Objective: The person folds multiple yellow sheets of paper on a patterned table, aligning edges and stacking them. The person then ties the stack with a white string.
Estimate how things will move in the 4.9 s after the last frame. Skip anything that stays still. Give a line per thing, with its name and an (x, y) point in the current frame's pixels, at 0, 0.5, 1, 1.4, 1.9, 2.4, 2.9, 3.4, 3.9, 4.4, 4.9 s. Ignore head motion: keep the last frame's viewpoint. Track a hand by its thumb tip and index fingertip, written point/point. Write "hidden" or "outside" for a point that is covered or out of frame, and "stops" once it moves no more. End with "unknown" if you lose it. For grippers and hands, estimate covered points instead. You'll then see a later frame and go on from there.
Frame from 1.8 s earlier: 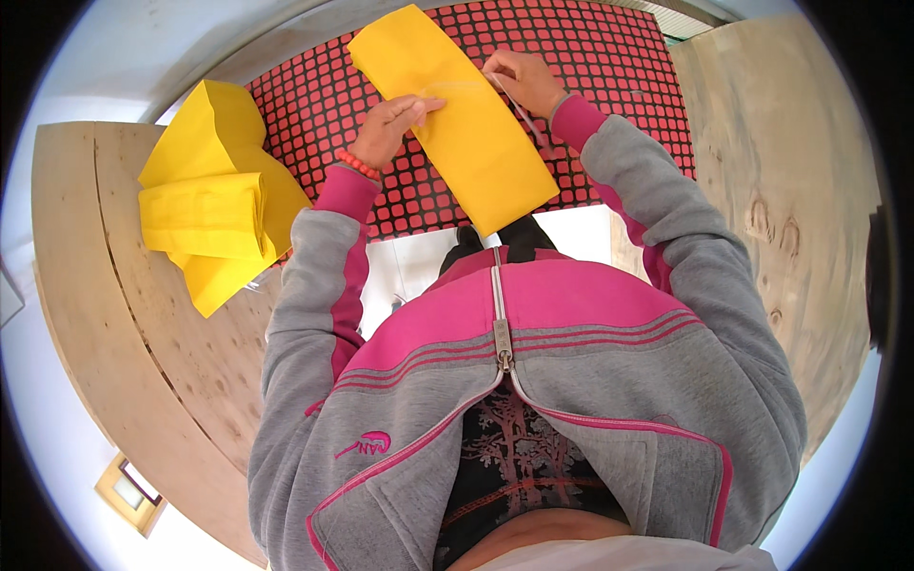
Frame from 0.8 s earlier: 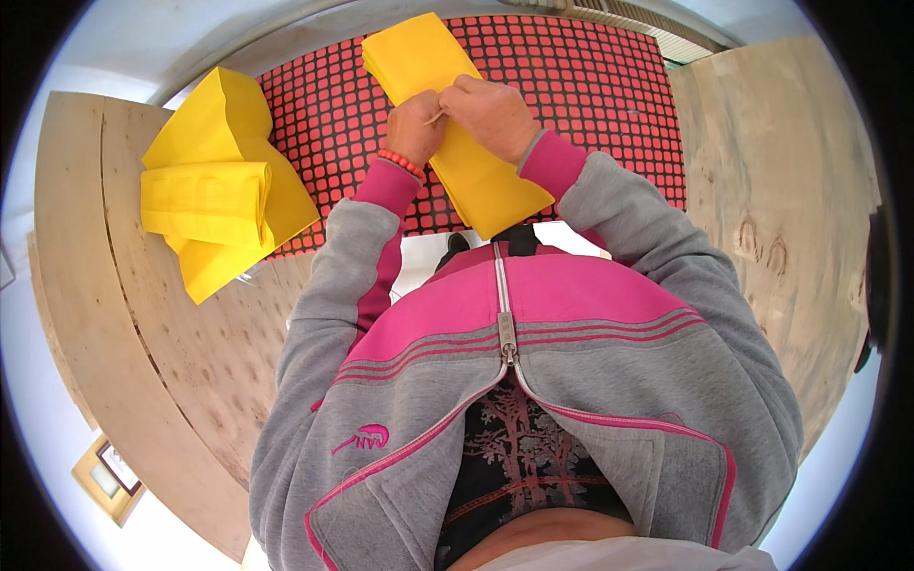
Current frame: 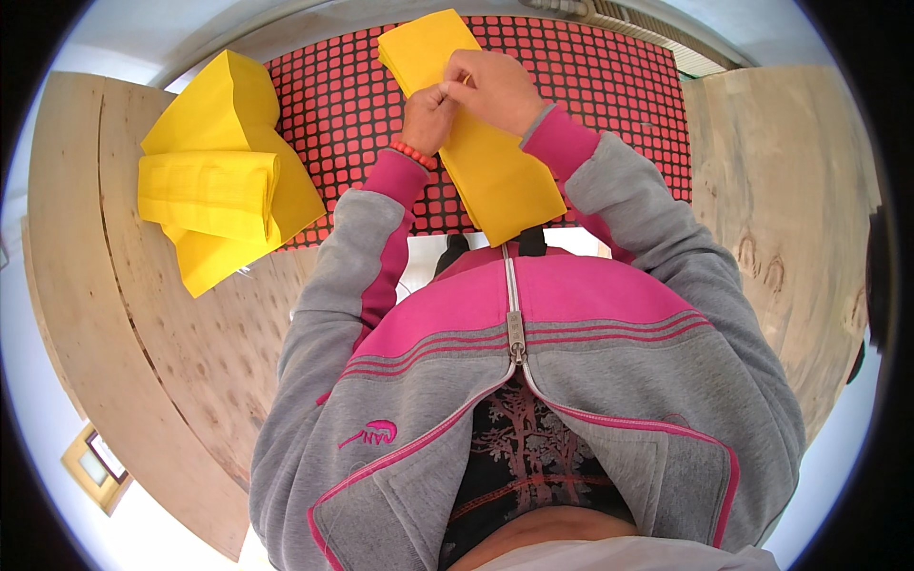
white string: (446, 94) (454, 90) (454, 93) (476, 86) (460, 110) (460, 105) (456, 100) (453, 110) (441, 105) (448, 97) (455, 89)
left hand: (459, 93)/(466, 97) (453, 87)/(468, 92) (434, 77)/(461, 82) (459, 90)/(464, 71) (465, 95)/(470, 80) (428, 119)/(419, 131) (442, 94)/(449, 113) (427, 97)/(434, 113) (427, 93)/(429, 107) (460, 83)/(450, 87) (458, 108)/(455, 103)
right hand: (451, 84)/(457, 79) (482, 86)/(490, 85) (477, 107)/(483, 110) (487, 89)/(491, 89) (473, 83)/(468, 91) (487, 74)/(483, 81) (465, 71)/(462, 77) (458, 89)/(464, 90) (448, 108)/(461, 103) (452, 108)/(454, 104) (462, 88)/(468, 95)

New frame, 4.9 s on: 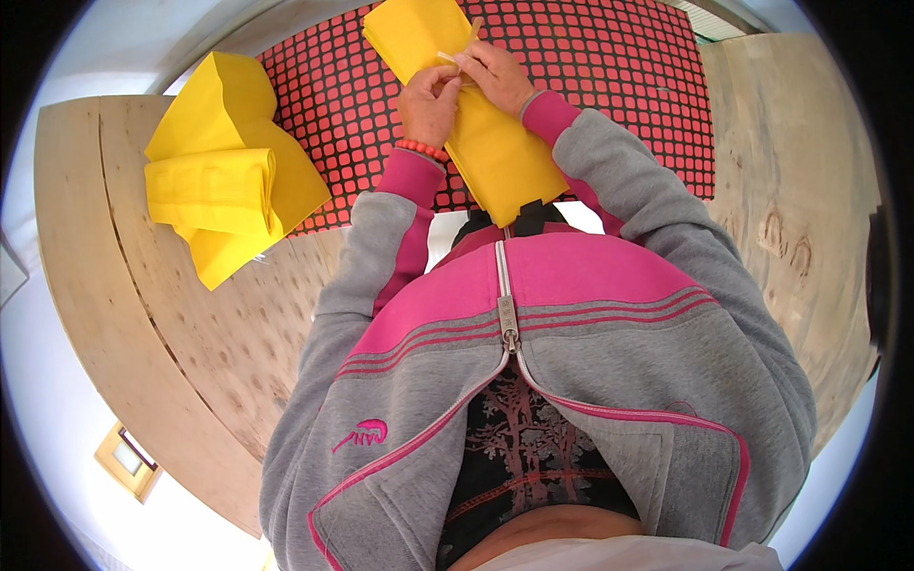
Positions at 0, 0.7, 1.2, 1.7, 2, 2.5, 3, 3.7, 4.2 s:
white string: (451, 61) (457, 66) (453, 70) (458, 77) (455, 80) (453, 89) (450, 88) stops
right hand: (458, 60)/(466, 66) (461, 47)/(468, 61) (444, 43)/(449, 56) (456, 49)/(454, 50) (463, 79)/(461, 72) (466, 97)/(471, 93) (451, 78)/(449, 76) stops

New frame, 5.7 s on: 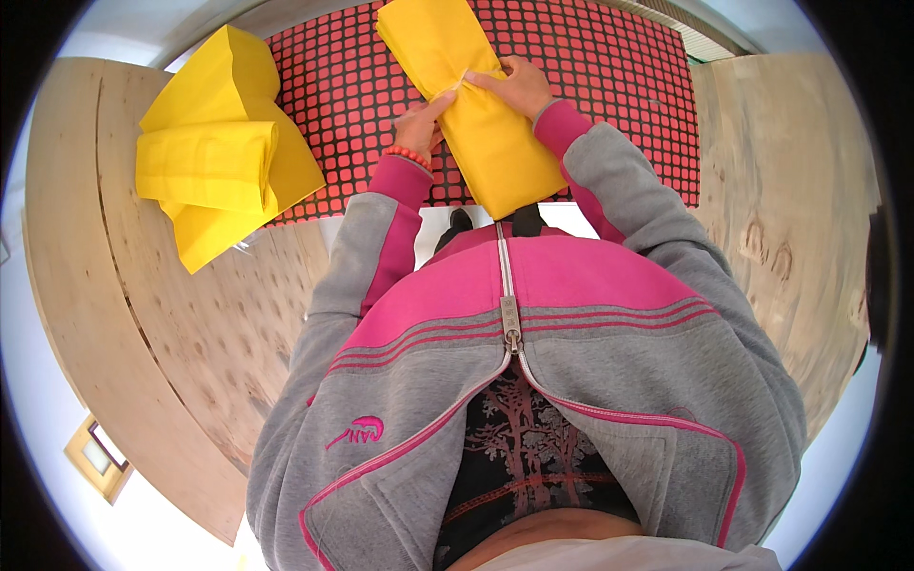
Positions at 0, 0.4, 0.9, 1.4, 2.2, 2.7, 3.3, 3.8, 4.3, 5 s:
folded yellow paper stack: (468, 96) (467, 87) (491, 80) (491, 97) (513, 93) stops
white string: (460, 84) (461, 74) (483, 57) (489, 78) (509, 80) (501, 83) stops
left hand: (448, 92)/(451, 95) (475, 86)/(467, 80) (529, 133)/(493, 96) (461, 130)/(470, 134) (499, 146)/(502, 139) (479, 199)/(482, 194) (448, 245)/(451, 245) (405, 232)/(399, 230) (335, 189)/(327, 174) (340, 223)/(333, 217)
right hand: (474, 80)/(495, 69) (489, 58)/(477, 71) (544, 97)/(509, 105) (567, 127)/(520, 136) (569, 146)/(553, 144) (591, 145)/(570, 145) (599, 132)/(581, 131) (595, 135)/(577, 132) (608, 145)/(596, 142) (602, 155)/(589, 147)

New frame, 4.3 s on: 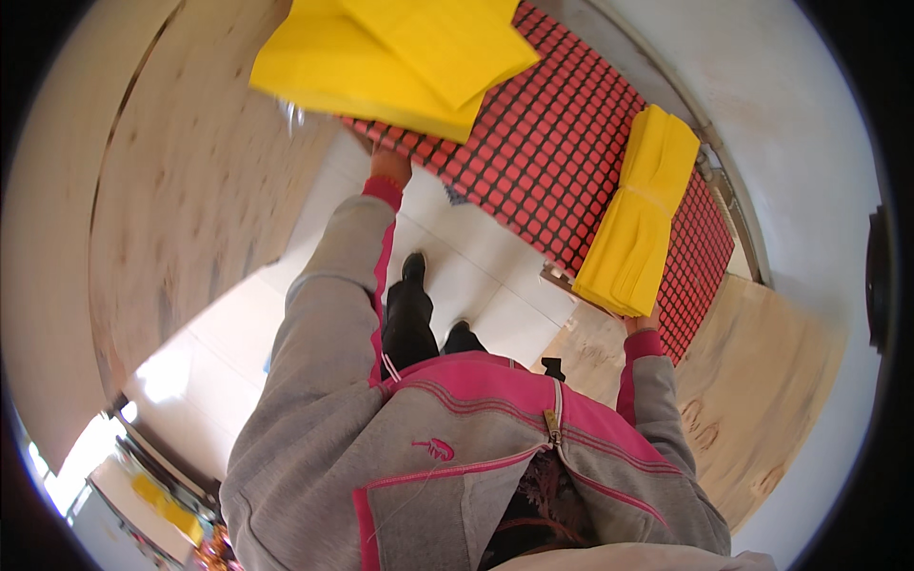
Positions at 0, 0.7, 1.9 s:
left hand: (408, 151)/(412, 132) (396, 183)/(395, 173) (625, 159)/(630, 172)
right hand: (648, 288)/(640, 280) (641, 293)/(632, 280) (654, 283)/(707, 246)

